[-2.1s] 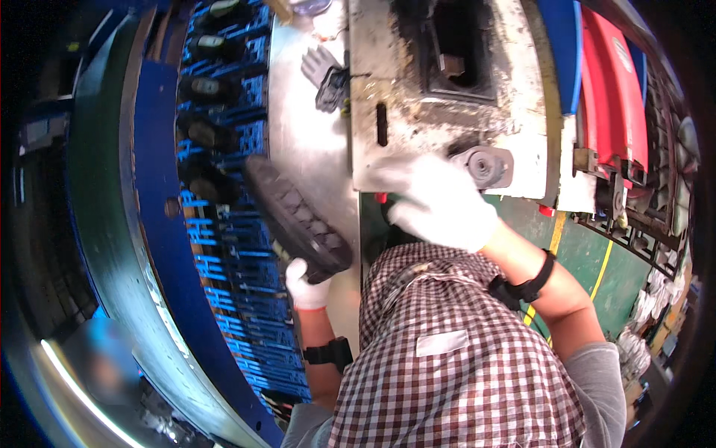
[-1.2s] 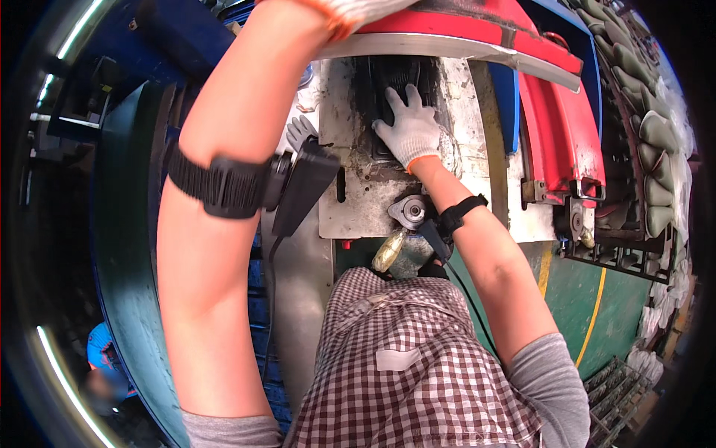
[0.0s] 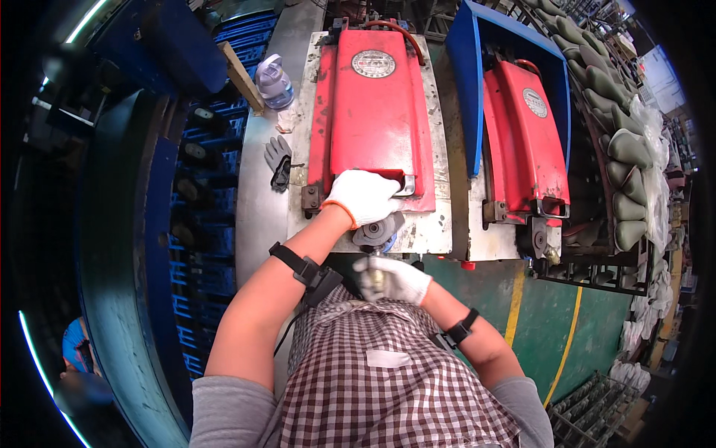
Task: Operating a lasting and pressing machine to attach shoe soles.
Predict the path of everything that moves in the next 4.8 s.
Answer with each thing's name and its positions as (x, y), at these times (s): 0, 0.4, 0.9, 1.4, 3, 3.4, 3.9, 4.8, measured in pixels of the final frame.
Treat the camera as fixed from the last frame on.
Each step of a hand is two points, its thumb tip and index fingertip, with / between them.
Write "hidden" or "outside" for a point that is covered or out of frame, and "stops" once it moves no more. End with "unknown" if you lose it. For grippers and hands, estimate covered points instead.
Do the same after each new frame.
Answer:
black shoe on green last: hidden hidden hidden hidden (399, 256) (282, 241) (222, 270) (188, 253)
red press lid with handle: (526, 140) (526, 140) (526, 140) (550, 135) (562, 71) stops
cam latch with brass-colored lever: (375, 246) (387, 234) stops
cam latch with brass-colored lever: (543, 244) (543, 244) (531, 251) stops
left hand: (400, 205)/(384, 196) (401, 182)/(397, 178) (505, 235)/(514, 218) (549, 209)/(563, 203) (330, 200)/(349, 189) (298, 262)/(310, 236) (217, 264)/(219, 264) (308, 207)/(298, 180)
right hand: (376, 257)/(358, 266) (511, 237)/(509, 232) (530, 267)/(528, 271) (521, 212)/(527, 201) (449, 247)/(418, 245) (339, 238)/(325, 217) (391, 233)/(385, 214) (383, 230)/(382, 212)

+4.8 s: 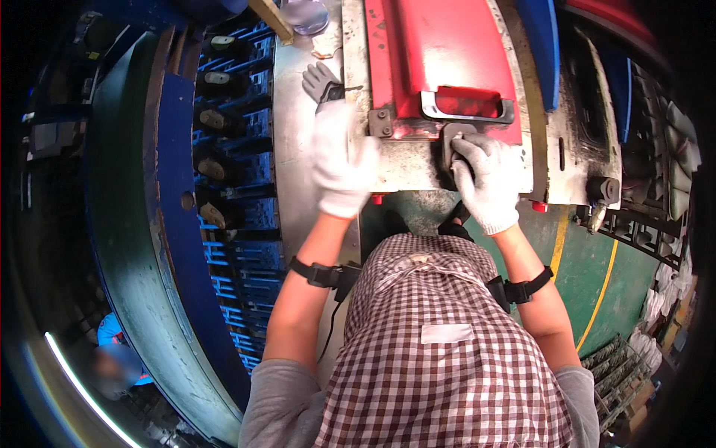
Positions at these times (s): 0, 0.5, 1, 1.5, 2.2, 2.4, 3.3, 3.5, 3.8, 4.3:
left hand: (368, 138)/(355, 104) (492, 127)/(470, 120) (493, 129)/(471, 114) (490, 126)/(472, 112) (491, 125)/(473, 114) (491, 126)/(474, 114) (492, 124)/(476, 113) (493, 124)/(476, 112) (491, 126)/(476, 112) (496, 129)/(476, 114)
right hand: (461, 165)/(460, 143) (473, 173)/(488, 159) (469, 181)/(478, 164) stops

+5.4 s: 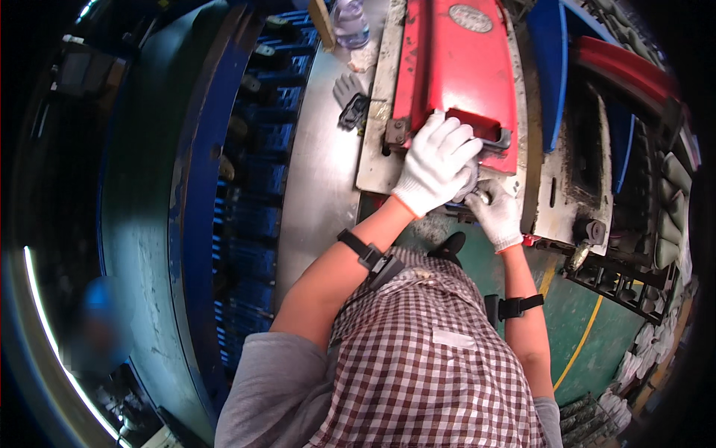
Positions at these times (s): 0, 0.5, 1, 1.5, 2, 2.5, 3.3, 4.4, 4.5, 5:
black shoe on green last: hidden (225, 284) (227, 284) (312, 221) (572, 166) (591, 135) hidden hidden hidden hidden
red press lid with handle: (629, 73) (629, 73) (629, 73) (629, 73) (629, 73) (644, 88) (625, 128) (599, 132) stops
left hand: (466, 166)/(478, 142) (225, 270)/(234, 280) (219, 281)/(227, 277) (301, 269)/(315, 246) (558, 198)/(540, 148) unknown
right hand: (467, 197)/(479, 188) (487, 204)/(493, 193) (502, 210)/(504, 196) (479, 198)/(484, 184) (575, 215)/(577, 177) (578, 148)/(592, 133) (600, 242)/(600, 239) (592, 233)/(592, 231) (597, 233)/(596, 231) (600, 235)/(602, 230)

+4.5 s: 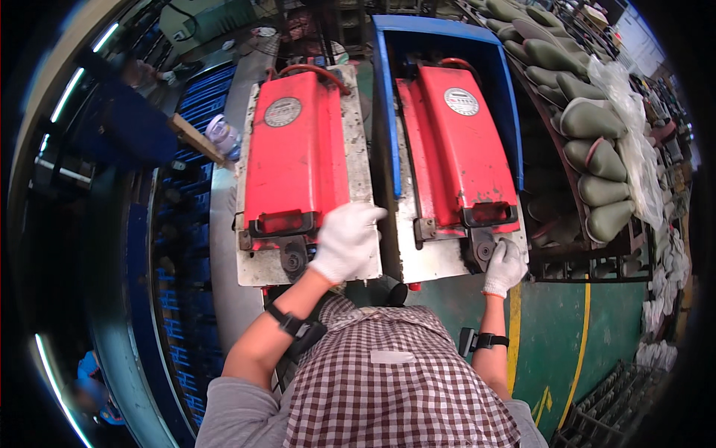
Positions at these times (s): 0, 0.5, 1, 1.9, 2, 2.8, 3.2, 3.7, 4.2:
cam latch with brass-colored lever: (298, 264) (298, 264) (309, 269) stops
left hand: (372, 232)/(381, 213) (320, 239)/(301, 232) (322, 239)/(306, 231) stops
right hand: (504, 242)/(504, 240) (509, 243)/(512, 236) (321, 289)/(328, 269) (318, 286)/(324, 268) stops

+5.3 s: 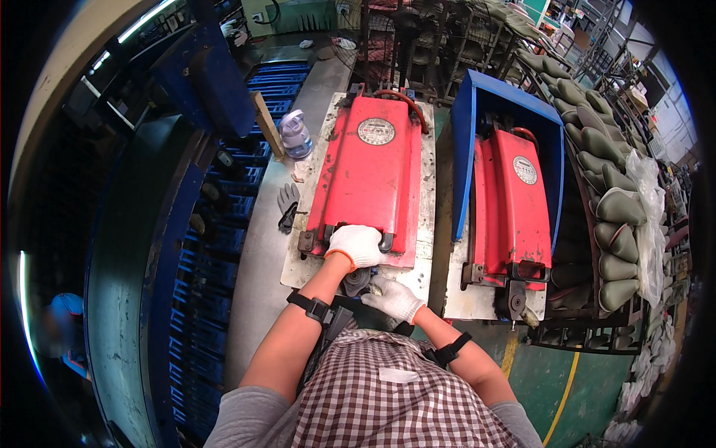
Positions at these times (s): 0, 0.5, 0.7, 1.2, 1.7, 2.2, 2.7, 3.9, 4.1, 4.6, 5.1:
red press lid with handle: (368, 179) (368, 179) (368, 179) (368, 179) (368, 179) (368, 179) (368, 179) (367, 183) (363, 164) (368, 115) (353, 132)
cam latch with brass-colored lever: (362, 286) (362, 286) (362, 286) (362, 286) (362, 286) (362, 286) (362, 283) (351, 288) (345, 287) stops
right hand: (363, 298)/(368, 284) (364, 299)/(371, 284) (364, 299)/(369, 284) (363, 297)/(368, 284) (363, 298)/(369, 285) (363, 298)/(369, 285) (364, 293)/(367, 291) (328, 318)/(332, 323) (349, 268)/(347, 271) (360, 203)/(378, 174) (367, 291)/(352, 256)

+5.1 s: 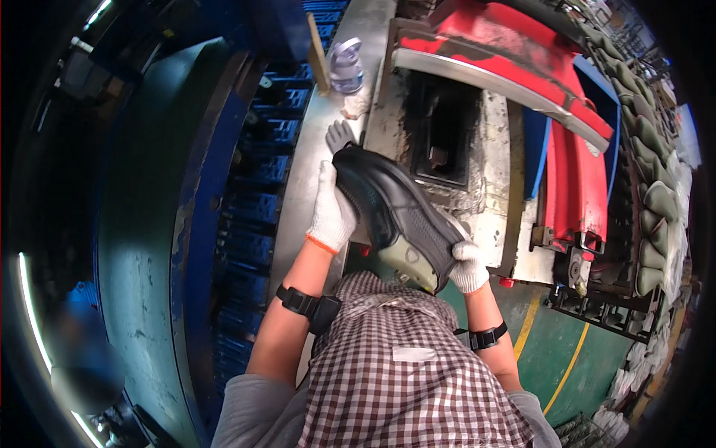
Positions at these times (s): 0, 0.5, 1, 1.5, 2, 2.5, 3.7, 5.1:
black shoe on green last: (397, 215) (377, 233) (339, 226) (251, 229) (226, 220) (226, 220) hidden hidden
black shoe on green last: hidden hidden hidden (214, 293) (214, 293) (219, 291) (445, 124) hidden
red press lid with handle: (509, 62) (509, 62) (509, 62) (509, 62) hidden hidden (523, 94) (446, 128)
cam latch with brass-colored lever: (424, 246) (424, 246) (424, 246) (424, 246) (424, 246) (424, 246) (424, 246) (446, 243)
left hand: (323, 158)/(353, 153) (291, 196)/(320, 184) (285, 227)/(331, 211) (245, 216)/(248, 218) (216, 260)/(206, 270) (202, 300)/(209, 295) (523, 49)/outside (460, 208)/(448, 202)
right hand: (458, 253)/(430, 209) (450, 251)/(420, 220) (380, 250)/(369, 217) (419, 231)/(419, 218) (425, 231)/(420, 220) (424, 229)/(420, 219) (420, 146)/(437, 118) (448, 271)/(440, 273)

